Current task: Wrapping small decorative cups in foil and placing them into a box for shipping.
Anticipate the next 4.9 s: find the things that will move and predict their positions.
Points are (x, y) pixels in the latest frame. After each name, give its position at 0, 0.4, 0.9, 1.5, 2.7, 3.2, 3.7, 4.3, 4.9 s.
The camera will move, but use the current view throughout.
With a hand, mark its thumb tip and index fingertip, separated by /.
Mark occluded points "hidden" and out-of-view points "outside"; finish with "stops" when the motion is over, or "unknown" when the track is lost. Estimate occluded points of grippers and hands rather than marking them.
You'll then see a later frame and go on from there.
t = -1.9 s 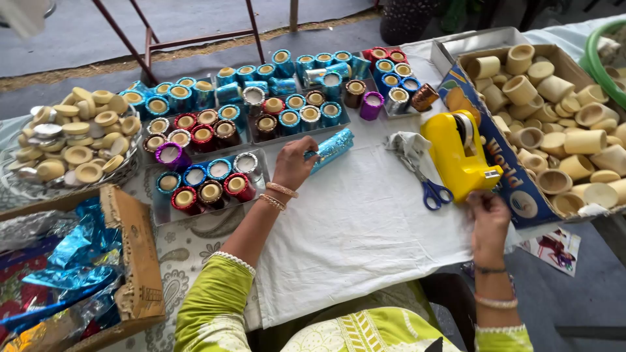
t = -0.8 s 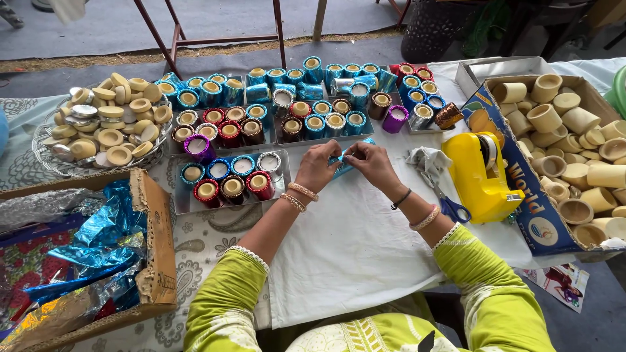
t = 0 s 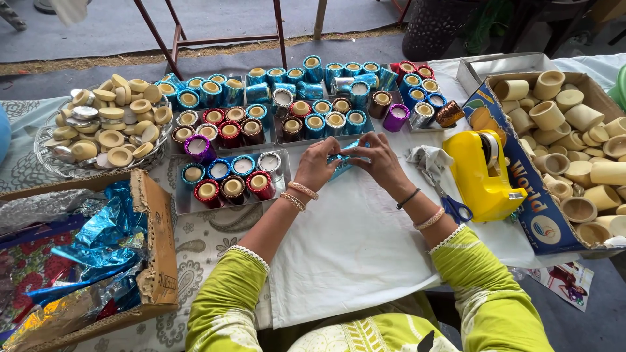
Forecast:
blue foil-wrapped cup: (347, 158) (353, 151) (361, 156) (360, 149) (358, 165) stops
left hand: (341, 161)/(336, 150) (344, 160)/(342, 152) (362, 174)/(363, 145) (358, 173)/(347, 137) (350, 166)/(351, 155) (353, 162)/(350, 153) (355, 151)/(356, 144) (363, 169)/(359, 134) (357, 163)/(355, 139)
right hand: (350, 164)/(341, 153) (376, 133)/(371, 128) (369, 139)/(359, 139) (359, 156)/(369, 123) (359, 171)/(354, 148) (361, 173)/(354, 148) (357, 164)/(355, 149) (355, 159)/(357, 151) (362, 152)/(367, 141)

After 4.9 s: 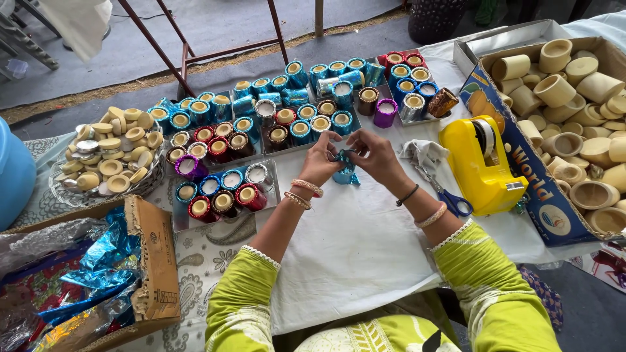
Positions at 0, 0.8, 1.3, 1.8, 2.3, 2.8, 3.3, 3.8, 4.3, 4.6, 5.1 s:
left hand: (346, 165)/(341, 141) (347, 167)/(340, 143) (346, 159)/(344, 147) (346, 158)/(345, 150) (345, 154)/(342, 146) (336, 153)/(337, 146) (335, 164)/(324, 161) (340, 166)/(339, 162) (341, 167)/(343, 160) (343, 170)/(346, 162) (339, 175)/(348, 163)
right hand: (346, 154)/(349, 143) (357, 137)/(368, 125) (349, 157)/(349, 137) (352, 150)/(352, 139) (351, 157)/(350, 147) (346, 162)/(349, 156) (347, 163)/(344, 157) (347, 163)/(345, 156) (348, 162)/(348, 152) (349, 165)/(343, 147) (352, 157)/(343, 150)

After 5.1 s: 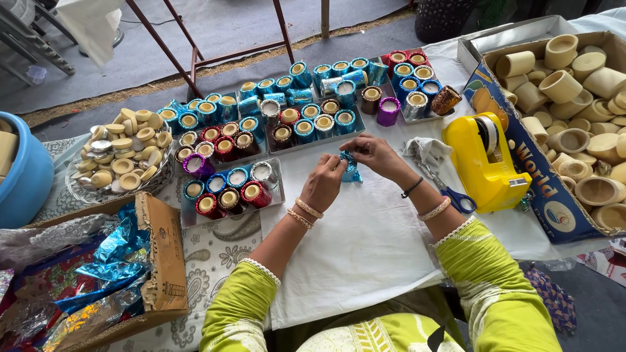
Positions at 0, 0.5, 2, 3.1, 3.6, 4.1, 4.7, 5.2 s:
left hand: (338, 173)/(346, 161) (338, 172)/(346, 160) (339, 167)/(336, 143) (338, 168)/(343, 156) (334, 168)/(340, 153) (343, 176)/(344, 159) stops
right hand: (350, 155)/(341, 149) (347, 154)/(345, 151) (347, 162)/(345, 150) (354, 164)/(346, 160) (361, 163)/(348, 164) (365, 149)/(355, 147) (528, 171)/(525, 164) (511, 166)/(519, 166)

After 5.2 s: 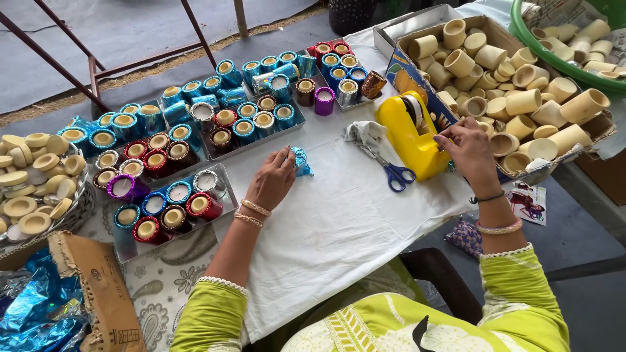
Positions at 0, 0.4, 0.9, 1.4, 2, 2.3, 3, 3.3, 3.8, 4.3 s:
blue foil-wrapped cup: (300, 162) (301, 163) (302, 163) (302, 164) (303, 165) (302, 164) (302, 166) (300, 162) (300, 163) (295, 150)
left hand: (292, 169)/(293, 154) (293, 169)/(293, 154) (293, 169)/(293, 154) (297, 172)/(295, 156) (298, 172)/(294, 160) (299, 172)/(290, 162) (299, 173)/(295, 154) (296, 171)/(286, 151) (305, 175)/(296, 148) (289, 164)/(280, 143)
right hand: (435, 137)/(441, 136) (446, 143)/(447, 141) (449, 160)/(451, 159) (340, 157)/(342, 153) (298, 151)/(300, 151) (297, 154)/(298, 142) (301, 151)/(305, 145) (310, 138)/(308, 142) (308, 142)/(307, 146) (313, 150)/(306, 143)

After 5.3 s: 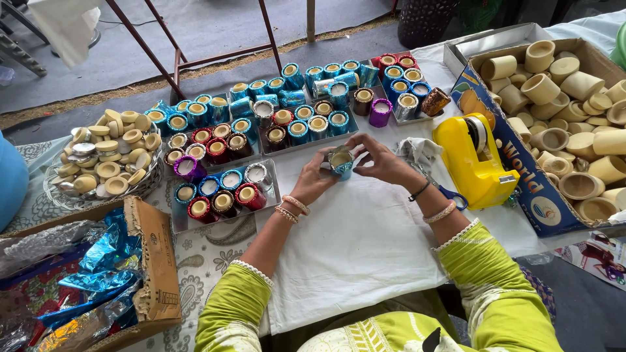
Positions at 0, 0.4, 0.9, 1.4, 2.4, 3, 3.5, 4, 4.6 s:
left hand: (342, 178)/(337, 149) (331, 171)/(337, 155) (334, 176)/(335, 171) (339, 172)/(338, 165) (340, 169)/(339, 160) (340, 169)/(343, 157) (339, 158)/(341, 154) (333, 162)/(336, 138) (341, 162)/(340, 141)
right hand: (354, 171)/(347, 146) (350, 173)/(340, 162) (344, 166)/(343, 158) (343, 166)/(342, 158) (354, 170)/(357, 166) (347, 180)/(344, 169) (346, 179)/(343, 170) (345, 179)/(344, 172) (343, 178)/(346, 167)

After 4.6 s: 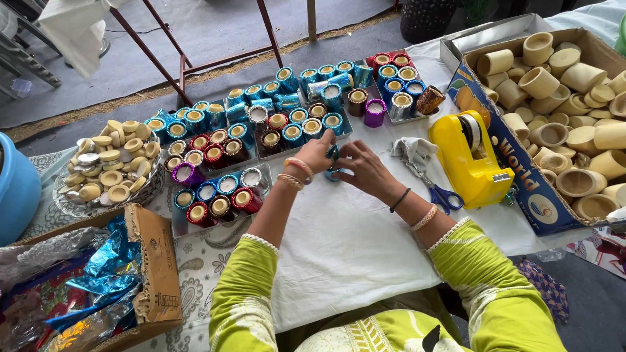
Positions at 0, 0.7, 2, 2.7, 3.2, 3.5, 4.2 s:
left hand: (333, 162)/(332, 141) (321, 172)/(323, 169) (323, 173)/(327, 167) (321, 171)/(330, 161) (323, 173)/(332, 168) (323, 170)/(335, 158) (321, 156)/(317, 148)
right hand: (333, 178)/(336, 167) (332, 179)/(335, 171) (336, 178)/(336, 164) (335, 164)/(338, 161) (337, 152)/(334, 149) (334, 150)/(336, 148) (329, 154)/(331, 149)

